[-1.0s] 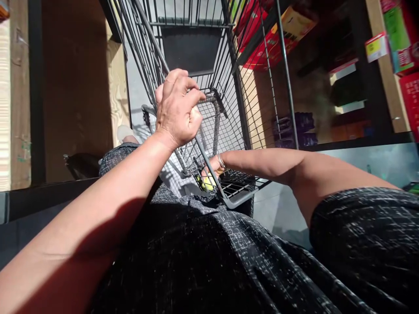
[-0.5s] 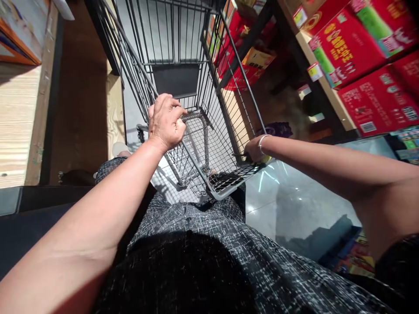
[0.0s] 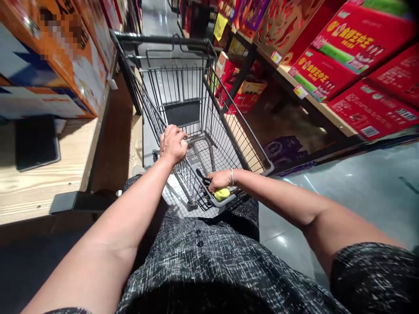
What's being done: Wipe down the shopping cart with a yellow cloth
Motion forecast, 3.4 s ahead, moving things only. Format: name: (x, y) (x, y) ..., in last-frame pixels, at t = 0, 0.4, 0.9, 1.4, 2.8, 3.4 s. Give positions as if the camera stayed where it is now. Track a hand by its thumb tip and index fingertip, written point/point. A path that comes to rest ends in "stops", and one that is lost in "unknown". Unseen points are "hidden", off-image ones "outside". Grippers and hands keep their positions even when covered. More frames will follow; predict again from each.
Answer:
black wire shopping cart: (193, 126) (203, 132) (216, 140) (235, 136) (269, 133) (269, 133)
yellow and black cloth: (208, 188) (209, 179) (237, 186) hidden (198, 127) (181, 130)
left hand: (183, 142)/(188, 139) (187, 139)/(189, 137) (201, 135)/(196, 129) (213, 141)/(214, 126) (186, 131)/(191, 121) (166, 97)/(186, 113)

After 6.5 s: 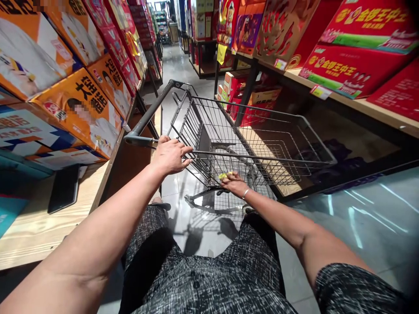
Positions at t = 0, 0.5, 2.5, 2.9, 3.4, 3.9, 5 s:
black wire shopping cart: (229, 147) (230, 148) (194, 143) (192, 142) stops
yellow and black cloth: (226, 177) (234, 175) (220, 175) (227, 166) (235, 176) (248, 187) (262, 166)
left hand: (192, 159)/(191, 150) (191, 158)/(190, 149) (193, 150)/(190, 150) (183, 152)/(186, 154) (191, 155)/(186, 154) (219, 169)/(219, 158) (213, 168)/(219, 159)
right hand: (224, 183)/(222, 185) (232, 182)/(228, 182) (217, 181)/(216, 182) (224, 177)/(216, 176) (235, 184)/(230, 182) (246, 193)/(242, 192) (264, 173)/(258, 165)

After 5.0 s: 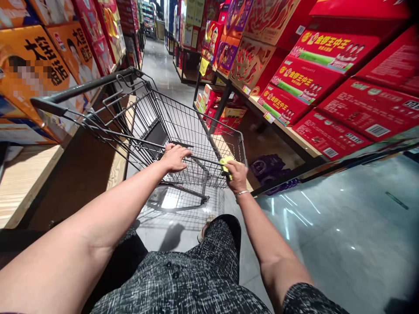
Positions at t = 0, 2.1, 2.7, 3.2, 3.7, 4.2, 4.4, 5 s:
black wire shopping cart: (167, 140) (175, 136) (172, 136) (169, 141) (165, 145) (163, 148) (164, 146) (165, 138)
yellow and black cloth: (227, 166) (249, 166) (232, 169) (224, 177) (200, 193) (222, 175) (213, 179) (172, 202)
left hand: (186, 164)/(192, 156) (213, 168)/(213, 159) (210, 169)/(209, 164) (202, 169)/(200, 172) (185, 175)/(178, 177) (187, 171)/(175, 176) (183, 167)/(173, 170) (164, 170)/(166, 174)
right hand: (228, 172)/(223, 165) (242, 171)/(244, 162) (231, 168)/(230, 167) (223, 177)/(224, 177) (199, 208)/(195, 197) (221, 178)/(223, 176) (210, 181)/(213, 181) (175, 208)/(168, 209)

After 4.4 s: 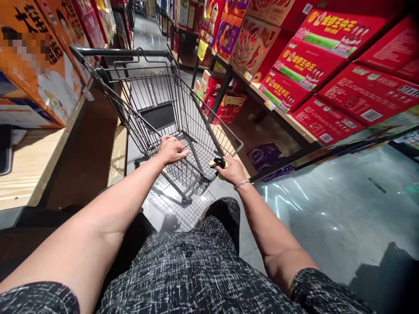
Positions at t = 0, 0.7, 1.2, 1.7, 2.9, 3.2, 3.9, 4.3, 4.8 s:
black wire shopping cart: (170, 131) (171, 123) (168, 124) (169, 124) (163, 131) (162, 129) (159, 128) (160, 129) (163, 127)
yellow and black cloth: (218, 163) (177, 187) (176, 169) hidden (183, 181) (173, 174) (136, 148) (184, 159) (189, 172)
left hand: (189, 151)/(179, 155) (171, 155)/(172, 159) (164, 148)/(161, 163) (157, 157)/(154, 165) (147, 160)/(146, 161) (141, 162)/(146, 156) (133, 151)/(119, 131) (137, 153)/(134, 139) (176, 158)/(174, 165)
right hand: (215, 165)/(218, 165) (180, 192)/(173, 193) (179, 178)/(171, 177) unknown

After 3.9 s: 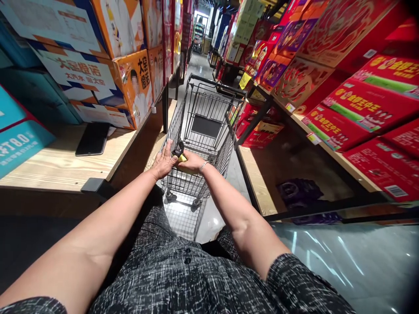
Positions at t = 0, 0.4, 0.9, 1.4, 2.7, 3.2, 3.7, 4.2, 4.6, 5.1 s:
black wire shopping cart: (202, 142) (201, 143) (205, 142) (206, 140) (220, 145) (230, 147) (237, 149) stops
yellow and black cloth: (179, 154) (218, 173) (216, 187) (233, 184) (210, 169) (200, 192) (224, 166) (214, 172) (195, 189) (198, 171)
left hand: (177, 156)/(171, 139) (179, 158)/(179, 147) (210, 171)/(205, 177) (208, 177)/(205, 176) (202, 158)/(199, 166) (204, 161)/(203, 168) (201, 158)/(194, 166) (193, 159)/(187, 169) (188, 156)/(182, 168) (191, 155)/(194, 158)
right hand: (178, 164)/(178, 157) (220, 175)/(216, 172) (213, 196)/(209, 191) (228, 186)/(230, 180) (211, 175)/(209, 169) (204, 197)/(197, 195) (222, 172)/(223, 161) (209, 175)/(208, 167) (193, 196)/(188, 196) (196, 171)/(196, 166)

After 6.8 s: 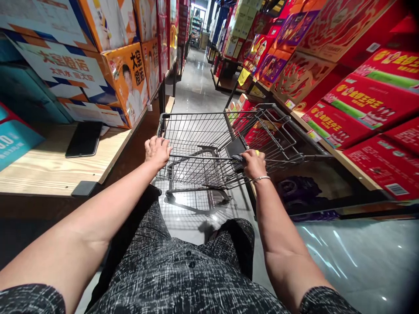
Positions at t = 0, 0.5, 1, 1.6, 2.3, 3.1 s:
yellow and black cloth: (245, 159) (181, 164) (187, 169) (194, 174) (217, 166) (209, 175)
left hand: (171, 147)/(170, 143) (165, 136)/(175, 148) (173, 144)/(174, 150) (174, 152)/(171, 152) (173, 151)/(169, 149) (188, 154)/(185, 152)
right hand: (241, 162)/(238, 156) (175, 173)/(167, 169) unknown

